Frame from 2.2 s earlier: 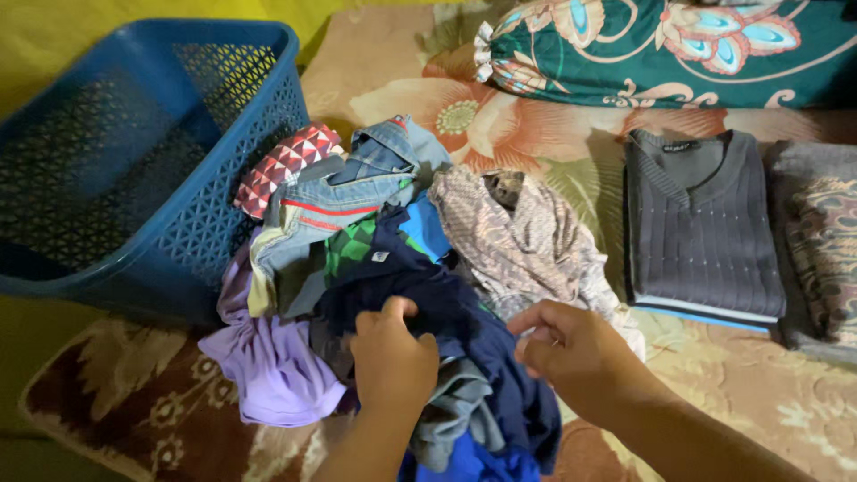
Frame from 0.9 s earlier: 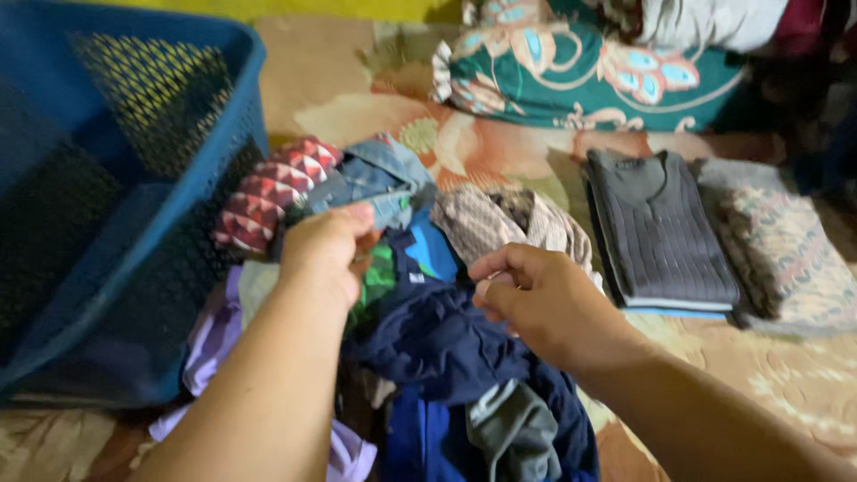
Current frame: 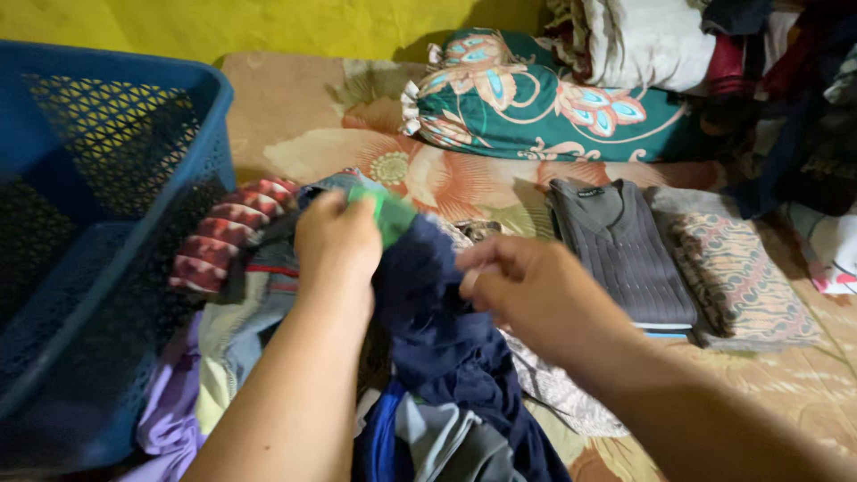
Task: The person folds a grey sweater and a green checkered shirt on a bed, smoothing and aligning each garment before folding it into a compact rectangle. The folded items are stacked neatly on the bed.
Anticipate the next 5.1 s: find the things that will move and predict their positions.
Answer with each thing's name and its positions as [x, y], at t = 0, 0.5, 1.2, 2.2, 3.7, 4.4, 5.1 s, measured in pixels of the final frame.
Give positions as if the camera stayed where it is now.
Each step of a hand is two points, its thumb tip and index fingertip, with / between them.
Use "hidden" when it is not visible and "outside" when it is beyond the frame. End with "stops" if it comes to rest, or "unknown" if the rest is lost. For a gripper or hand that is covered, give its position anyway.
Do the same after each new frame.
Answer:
green checkered shirt: [382, 214] hidden hidden outside outside outside hidden
navy blue garment: [435, 315] [496, 270] [598, 389] stops
left hand: [364, 201]/[362, 215] outside unknown
right hand: [473, 288]/[463, 279] outside outside outside outside outside outside

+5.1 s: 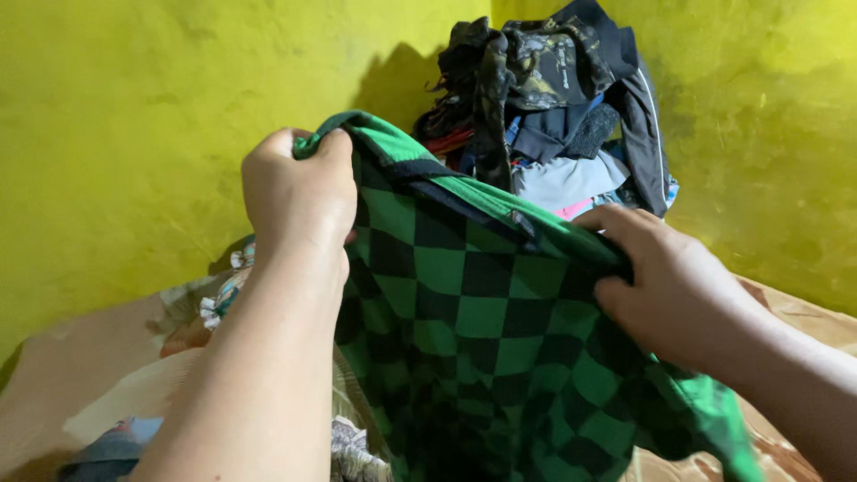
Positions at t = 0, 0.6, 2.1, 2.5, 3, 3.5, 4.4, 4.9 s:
green checkered shirt: [502, 321] [552, 322] [615, 360] [593, 363] [585, 371] [576, 381] [564, 362] [576, 355]
left hand: [343, 132]/[338, 159] [466, 175]/[451, 204] [489, 370]/[501, 370] [471, 404]/[502, 394] [474, 369]/[490, 372] [471, 348]/[481, 348] [485, 360]/[469, 319] [535, 368]/[515, 319]
right hand: [597, 291]/[574, 229] [730, 271]/[715, 278] [649, 344]/[645, 327] [588, 433]/[597, 436] [601, 378]/[590, 392] [609, 372]/[602, 361] [611, 342]/[608, 341] [627, 317]/[614, 312]

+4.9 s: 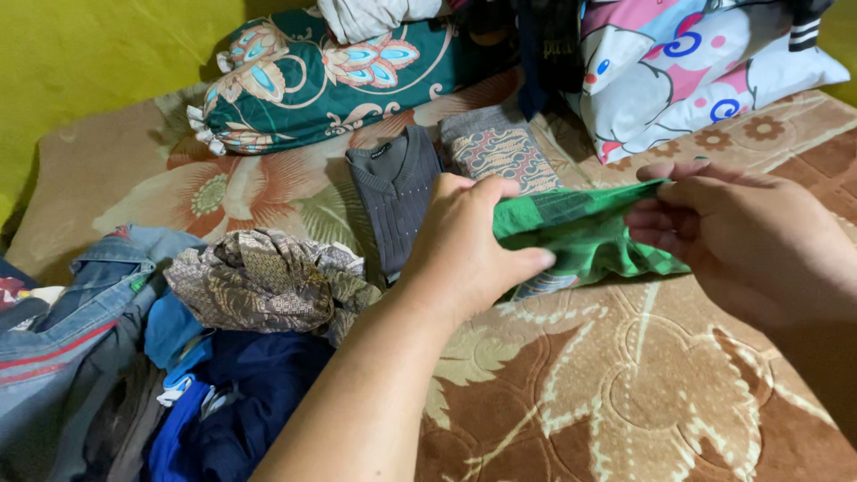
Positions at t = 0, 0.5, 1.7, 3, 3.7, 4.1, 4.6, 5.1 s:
green checkered shirt: [589, 234] [567, 218] [610, 263] [511, 200] [472, 168] [501, 195] [516, 317] [471, 327]
left hand: [533, 248]/[514, 187] [490, 168]/[486, 168] [585, 196]/[573, 189] [489, 53]/[483, 40] [409, 28]/[403, 26] [463, 131]/[430, 99] [430, 400]/[408, 365] [445, 374]/[433, 328]
right hand: [669, 187]/[652, 180] [657, 172]/[652, 179] [613, 228]/[604, 211] [582, 168]/[578, 174] [638, 56]/[612, 36] [691, 60]/[674, 52] [725, 243]/[714, 243] [652, 328]/[640, 288]

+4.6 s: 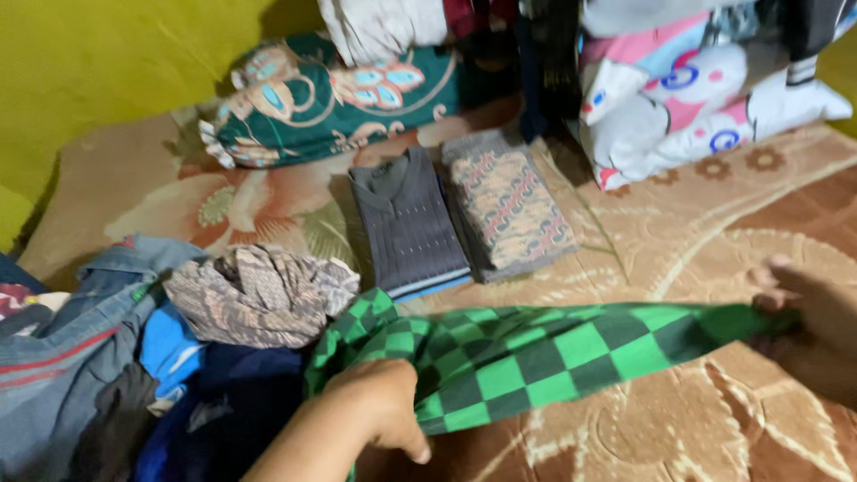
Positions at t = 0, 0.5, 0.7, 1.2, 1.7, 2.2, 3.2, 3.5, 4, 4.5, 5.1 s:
green checkered shirt: [516, 359] [468, 359] [461, 366] [450, 361] [581, 267] [619, 380] [590, 397] [590, 406] [568, 396] [527, 394] [542, 397]
left hand: [418, 451]/[398, 405] [438, 412]/[429, 359] [425, 426]/[413, 341] [432, 381]/[433, 347] [443, 296]/[453, 253] outside/[544, 481] [472, 399]/[460, 392] [447, 392]/[453, 402] [442, 390]/[472, 407] [386, 411]/[415, 415] [392, 362]/[406, 365]
right hand: [749, 292]/[737, 290] [663, 374]/[652, 327] [619, 377]/[618, 306] [609, 364]/[579, 323] [718, 338]/[711, 316] [815, 456]/[807, 436] [706, 361]/[704, 353] [705, 334]/[713, 330] [483, 465]/[472, 435] [493, 416]/[492, 393] [446, 462]/[433, 437]

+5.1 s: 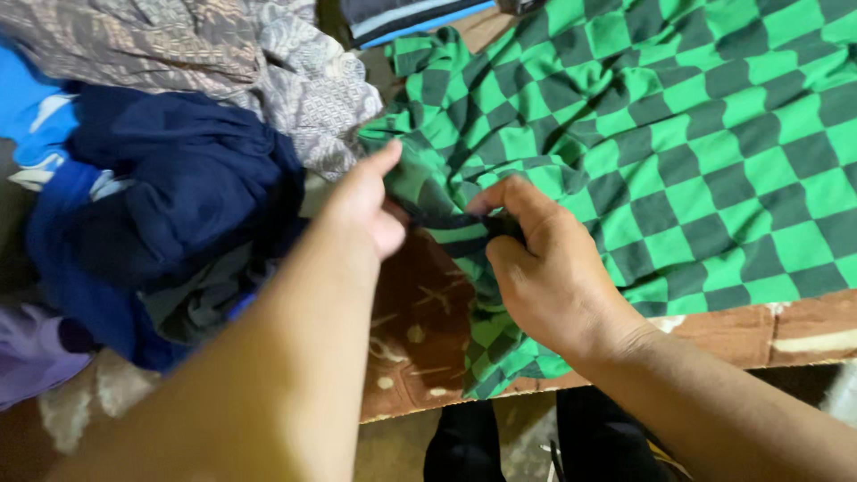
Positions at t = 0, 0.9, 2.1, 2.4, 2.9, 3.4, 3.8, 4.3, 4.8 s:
green checkered shirt: [629, 167] [551, 172] [517, 188] [519, 204] [533, 227] [543, 238] [556, 207] [548, 158] [549, 135]
left hand: [402, 136]/[419, 140] [352, 205]/[314, 185] [407, 322]/[390, 311] [383, 324]/[362, 299] [387, 361]/[362, 336] [369, 368]/[388, 323] [391, 305]/[388, 263] [365, 190]/[352, 164] [358, 144]/[345, 127]
right hand: [502, 250]/[481, 223] [419, 309]/[410, 281] [506, 312]/[527, 297] [520, 310]/[532, 297] [521, 377]/[505, 358] [521, 362]/[526, 352] [548, 245]/[547, 246] [599, 221]/[599, 202] [603, 155]/[613, 145]

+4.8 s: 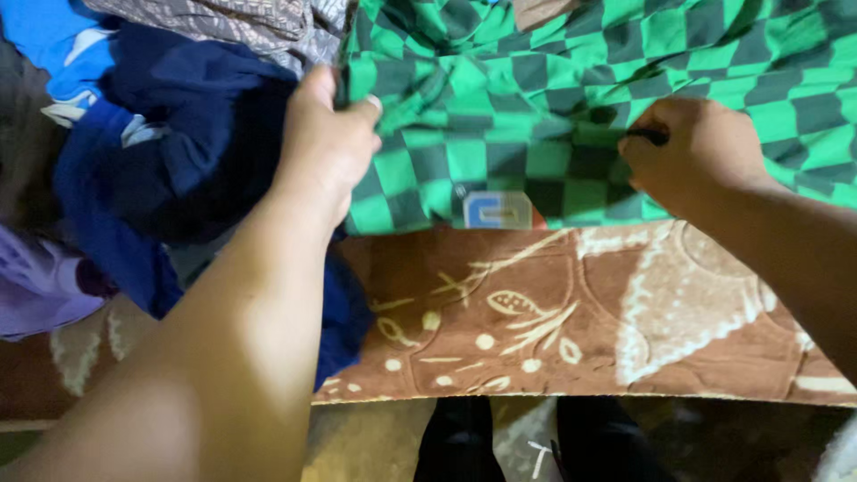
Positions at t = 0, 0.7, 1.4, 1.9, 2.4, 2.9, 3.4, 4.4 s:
green checkered shirt: [576, 120] [557, 110] [564, 152] [604, 154] [647, 147] [685, 134] [682, 121] [698, 161]
left hand: [379, 105]/[367, 87] [351, 178]/[338, 180] [335, 264]/[326, 250] [540, 217]/[545, 199] [710, 206]/[693, 198] [721, 192]/[702, 155] [726, 134]/[724, 84] [822, 257]/[823, 251]
right hand: [626, 151]/[637, 142] [584, 187]/[580, 188] [565, 270]/[561, 280] [714, 218]/[724, 222] outside outside outside outside

